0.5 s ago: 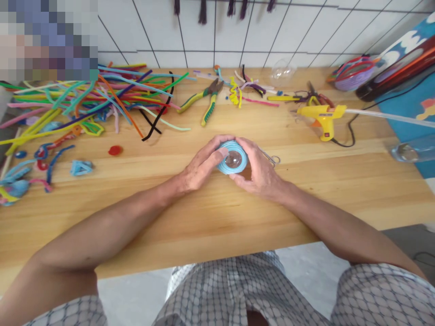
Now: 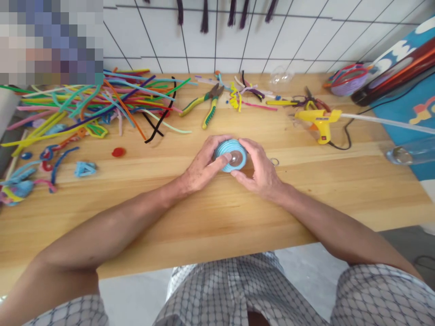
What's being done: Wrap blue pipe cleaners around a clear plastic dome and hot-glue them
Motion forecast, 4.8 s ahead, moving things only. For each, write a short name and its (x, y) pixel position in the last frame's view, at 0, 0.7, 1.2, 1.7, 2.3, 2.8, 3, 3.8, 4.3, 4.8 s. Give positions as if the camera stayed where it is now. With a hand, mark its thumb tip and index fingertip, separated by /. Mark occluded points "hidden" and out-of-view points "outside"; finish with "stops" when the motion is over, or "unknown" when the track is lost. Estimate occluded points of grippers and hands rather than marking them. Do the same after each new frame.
short light blue pipe cleaner: (219, 78) (219, 78) (219, 78) (219, 78) (219, 78) (219, 78) (219, 78) (220, 77) (220, 66) (234, 69)
left hand: (231, 156)/(231, 140) (238, 160)/(230, 142) (238, 165)/(233, 138) (241, 171)/(234, 135) (242, 168)/(233, 136) (238, 164)/(232, 136) (239, 163)/(233, 136) (244, 166)/(239, 140) (247, 167)/(242, 141) (250, 165)/(243, 140)
right hand: (231, 173)/(237, 140) (232, 172)/(239, 139) (230, 173)/(239, 137) (235, 170)/(240, 138) (237, 167)/(240, 137) (262, 141)/(258, 134) (291, 129)/(283, 129) (225, 75)/(230, 78) (219, 55)/(219, 57) (238, 75)/(239, 74)

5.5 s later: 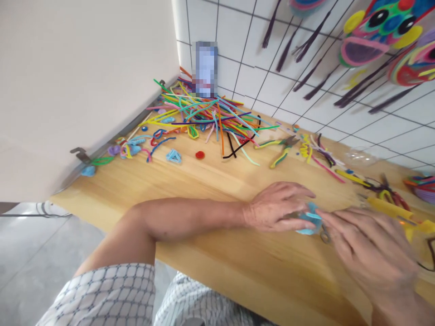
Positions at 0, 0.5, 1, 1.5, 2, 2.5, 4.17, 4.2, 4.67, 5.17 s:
short light blue pipe cleaner: (313, 213) (309, 210) (315, 198) (322, 193) (311, 200) (307, 205) (313, 203) (313, 203) (320, 204) (321, 201)
left hand: (313, 231)/(307, 215) (306, 215)/(300, 216) (297, 198)/(291, 202) (294, 193)/(288, 198) (301, 202)/(293, 205) (302, 211)/(307, 203) (301, 206)/(300, 202) (301, 205)/(300, 202) (302, 205)/(299, 203) (300, 202)/(300, 200)
right hand: (323, 217)/(327, 209) (314, 213)/(298, 215) (335, 198)/(322, 203) (350, 191)/(347, 192) (314, 202)/(310, 196) (314, 206)/(309, 207) (321, 205)/(323, 205) (322, 205)/(323, 206) (320, 207)/(316, 203) (323, 202)/(318, 201)

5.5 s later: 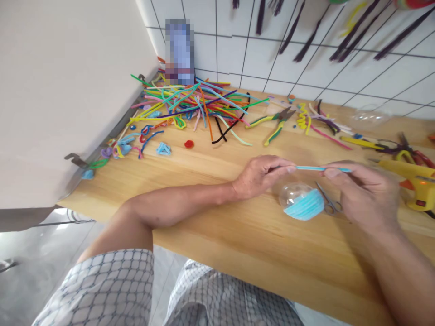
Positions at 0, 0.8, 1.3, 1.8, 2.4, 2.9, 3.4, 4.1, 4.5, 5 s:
clear plastic dome wrapped in blue pipe cleaners: (302, 201) (302, 201) (302, 201) (302, 201) (283, 183) (263, 161) (268, 166) stops
short light blue pipe cleaner: (319, 168) (323, 147) (330, 151) stops
light blue pipe cleaner triangle: (163, 149) (163, 149) (161, 150) (158, 150) (208, 154) (246, 178) (246, 193) (247, 196) (261, 201) (265, 204)
small light blue pipe cleaner coil: hidden hidden hidden hidden (213, 145) hidden hidden (171, 128) stops
left hand: (295, 171)/(296, 172) (290, 165)/(284, 172) (186, 155)/(184, 148) (166, 153)/(169, 147) (209, 149)/(206, 139) (253, 169)/(246, 164) (251, 181)/(250, 177) (225, 176)/(223, 168) (263, 198)/(257, 198) (266, 199)/(255, 199)
right hand: (322, 171)/(319, 169) (331, 159)/(323, 162) (322, 164)/(316, 166) (321, 182)/(316, 168) (278, 192)/(286, 162) (253, 187)/(252, 166) (250, 191)/(246, 172) (249, 194)/(249, 178) (262, 201)/(260, 204) (271, 202)/(264, 201)

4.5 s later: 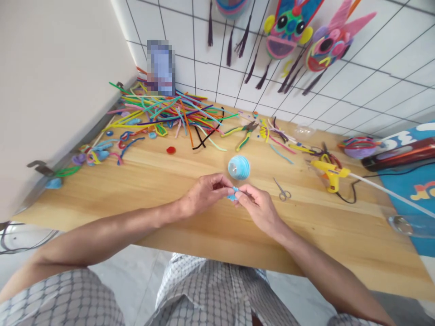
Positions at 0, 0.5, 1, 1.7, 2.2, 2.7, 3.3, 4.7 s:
left hand: (235, 191)/(231, 192) (237, 192)/(230, 194) (234, 202)/(234, 200) (231, 198)/(232, 200) (234, 202)/(235, 197) (233, 196)/(229, 193) (234, 198)/(231, 195) (233, 203)/(233, 201)
right hand: (235, 194)/(234, 197) (241, 194)/(237, 195) (242, 192)/(238, 197) (234, 201)/(234, 201) (236, 199)/(236, 198) (233, 201)/(231, 198) (232, 202)/(230, 201) (236, 201)/(235, 205)

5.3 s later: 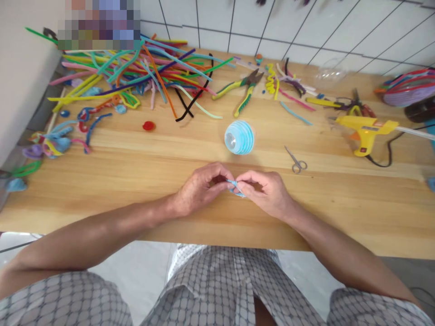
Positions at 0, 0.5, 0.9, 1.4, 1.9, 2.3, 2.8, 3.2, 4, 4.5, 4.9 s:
light blue pipe cleaner triangle: (236, 188) (240, 198) (241, 193) (235, 179) (239, 179) (243, 179) (256, 173) (255, 170) stops
yellow hot glue gun: (366, 129) (366, 129) (366, 129) (366, 129) (366, 129) (366, 129) (369, 126) (321, 180) (300, 182) stops
left hand: (235, 186)/(231, 185) (236, 195)/(236, 198) (234, 194)/(235, 195) (234, 184)/(239, 172) (236, 183)/(230, 181) (237, 180)/(234, 180) (254, 177)/(251, 170) (245, 174)/(247, 173) (248, 173)/(251, 174) stops
right hand: (237, 184)/(234, 189) (238, 191)/(239, 195) (239, 186)/(241, 192) (242, 181)/(236, 188) (279, 176)/(275, 174) (381, 163)/(386, 163) (348, 129)/(349, 127) (306, 190)/(300, 183) (295, 187)/(291, 184) stops

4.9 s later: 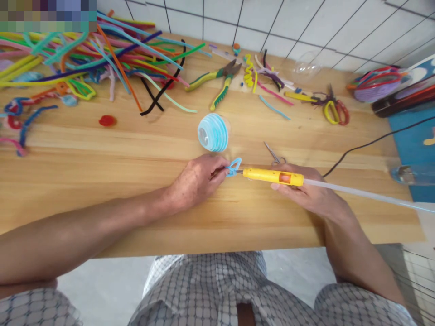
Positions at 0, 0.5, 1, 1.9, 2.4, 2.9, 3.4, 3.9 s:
right hand: (270, 183)/(268, 182) (271, 183)/(265, 180) (272, 184)/(267, 179) (269, 184)/(269, 184) (267, 183)/(276, 187) stops

